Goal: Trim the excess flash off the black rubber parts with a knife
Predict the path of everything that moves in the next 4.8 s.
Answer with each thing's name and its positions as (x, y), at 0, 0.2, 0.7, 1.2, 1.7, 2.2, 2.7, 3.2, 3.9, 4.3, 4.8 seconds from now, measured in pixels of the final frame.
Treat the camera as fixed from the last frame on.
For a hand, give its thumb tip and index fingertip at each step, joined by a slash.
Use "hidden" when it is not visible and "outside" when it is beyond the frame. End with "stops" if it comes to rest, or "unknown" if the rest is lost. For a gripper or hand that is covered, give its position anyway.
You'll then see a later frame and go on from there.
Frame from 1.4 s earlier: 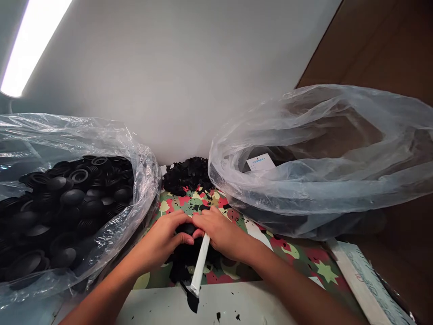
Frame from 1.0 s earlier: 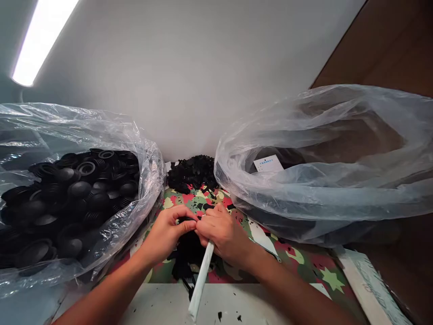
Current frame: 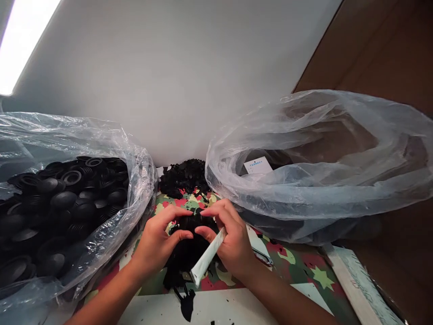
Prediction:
white-handled trimming knife: (209, 254) (197, 249) (208, 236) (221, 206) (192, 273) (208, 249) (185, 262) (186, 252) (193, 283) (207, 250) (214, 211)
round black rubber part: (190, 222) (187, 226) (187, 231) (184, 219) (169, 206) (174, 215) (187, 228) (186, 229) (185, 219) (188, 226) (192, 231)
left hand: (188, 229)/(192, 216) (186, 230)/(193, 222) (192, 231)/(192, 233) (189, 224)/(186, 212) (171, 205)/(170, 204) (174, 205)/(169, 213) (186, 216)/(176, 226) (195, 233)/(195, 224) (184, 216)/(183, 209) (194, 229)/(190, 220) (200, 234)/(195, 239)
right hand: (196, 224)/(200, 218) (195, 224)/(193, 222) (201, 226)/(201, 232) (204, 214)/(205, 220) (195, 238)/(198, 246) (199, 241)/(209, 250) (189, 235)/(187, 226) (200, 225)/(198, 234) (194, 243)/(200, 256) (195, 227)/(196, 222) (200, 219)/(200, 228)

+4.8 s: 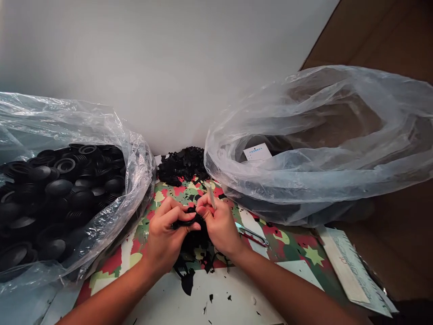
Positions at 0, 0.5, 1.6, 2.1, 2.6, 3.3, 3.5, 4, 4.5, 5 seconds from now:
white-handled trimming knife: (212, 198) (213, 186) (230, 232) (223, 244) (236, 211) (223, 196) (220, 195) (226, 203) (219, 231) (210, 237)
round black rubber part: (189, 217) (187, 219) (187, 206) (187, 210) (184, 205) (195, 208) (200, 209) (192, 210) stops
left hand: (197, 219)/(192, 224) (205, 235)/(193, 219) (185, 204)/(180, 205) (187, 206)/(181, 209) (180, 199)/(178, 205) (186, 206)/(185, 217) (191, 218)/(195, 198) (196, 221)/(193, 204) (190, 214)/(189, 201) (190, 214)/(183, 208)
right hand: (198, 205)/(198, 214) (205, 192)/(210, 200) (200, 212)/(200, 213) (196, 217)/(194, 222) (210, 203)/(206, 206) (198, 204)/(200, 209) (195, 210)/(200, 211) (199, 208)/(196, 205) (197, 213)/(188, 199) (194, 215)/(186, 202)

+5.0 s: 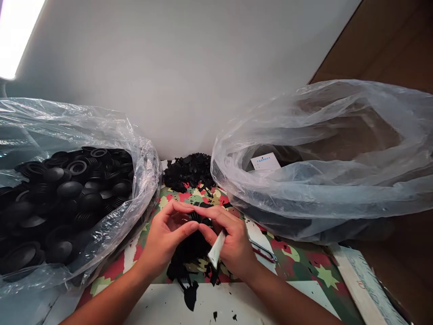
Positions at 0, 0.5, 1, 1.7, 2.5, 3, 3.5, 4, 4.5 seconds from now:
white-handled trimming knife: (217, 247) (225, 225) (218, 209) (218, 191) (239, 228) (237, 231) (235, 224) (232, 235) (223, 246)
round black rubber part: (198, 215) (191, 213) (191, 218) (183, 209) (183, 214) (184, 215) (182, 213) (179, 205) (184, 209)
left hand: (198, 222)/(190, 215) (191, 216)/(194, 197) (195, 224)/(199, 203) (186, 213)/(185, 207) (186, 212)/(186, 211) (186, 213)/(188, 212) (187, 213)/(187, 211) (175, 197)/(183, 200) (190, 217)/(186, 199)
right hand: (201, 223)/(193, 209) (206, 214)/(207, 223) (197, 212)/(200, 222) (190, 200)/(198, 219) (198, 215)/(201, 219) (198, 215)/(197, 219) (201, 201)/(199, 205) (201, 199)/(192, 201) (191, 208)/(189, 216)

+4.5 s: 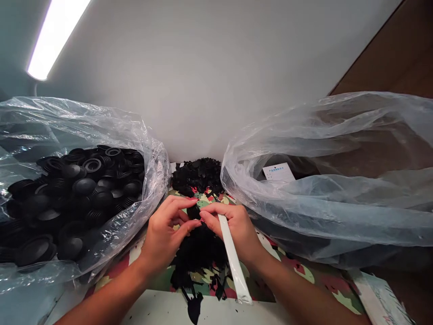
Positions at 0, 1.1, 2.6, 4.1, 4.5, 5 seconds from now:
white-handled trimming knife: (233, 256) (235, 260) (257, 257) (239, 224) (239, 251) (213, 227)
round black rubber part: (194, 214) (131, 186) hidden hidden hidden hidden
round black rubber part: hidden hidden (196, 218) (192, 213) (201, 227) (199, 232)
left hand: (200, 223)/(196, 203) (125, 185)/(137, 176) (197, 210)/(187, 222) (196, 210)/(185, 218) (199, 216)/(194, 224) (214, 243)/(210, 225)
right hand: (201, 213)/(198, 221) (197, 220)/(208, 237) (219, 220)/(216, 224) (214, 213)/(220, 221) (215, 221)/(201, 208) (206, 226)/(211, 233)

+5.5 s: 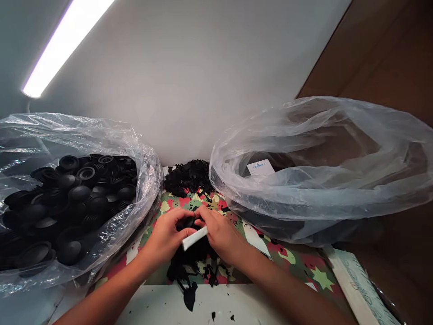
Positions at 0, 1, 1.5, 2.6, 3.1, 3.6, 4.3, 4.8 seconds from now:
white-handled trimming knife: (196, 237) (197, 277) (195, 286) (211, 245) (201, 230) (209, 252) (199, 265) (224, 209)
left hand: (198, 230)/(200, 220) (198, 216)/(192, 226) (193, 211)/(188, 223) (193, 223)/(192, 218) (195, 227)/(194, 225) (193, 228)/(187, 226) (189, 223)/(182, 222) (192, 221)/(177, 215)
right hand: (201, 222)/(197, 224) (193, 234)/(202, 250) (193, 241)/(198, 258) (201, 220)/(196, 218) (208, 213)/(207, 218) (200, 227)/(199, 228) (201, 234)/(205, 242) (208, 207)/(206, 223)

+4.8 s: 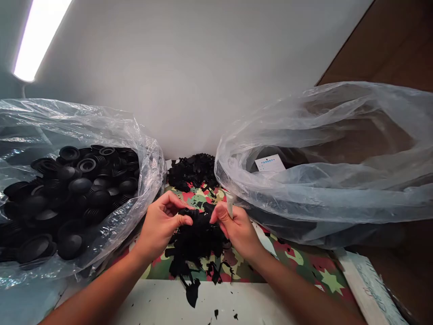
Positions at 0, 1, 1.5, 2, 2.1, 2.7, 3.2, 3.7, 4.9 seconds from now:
white-handled trimming knife: (230, 206) (223, 218) (222, 220) (200, 226) (200, 234) (209, 295) (210, 244) (196, 227) (216, 202)
round black rubber part: (190, 215) (200, 209) (202, 211) (195, 216) (194, 218) (183, 207) (192, 217) stops
left hand: (196, 218)/(180, 210) (198, 215)/(193, 196) (199, 225)/(197, 197) (197, 225)/(199, 204) (195, 227)/(199, 205) (190, 207)/(180, 198) (195, 222)/(194, 203) (201, 222)/(192, 205) (202, 224)/(190, 212)
right hand: (213, 204)/(210, 219) (206, 215)/(210, 227) (213, 210)/(205, 207) (212, 215)/(206, 224) (208, 220)/(206, 229) (202, 248)/(206, 264) (203, 220)/(197, 216) (209, 206)/(205, 210) (214, 206)/(212, 208)

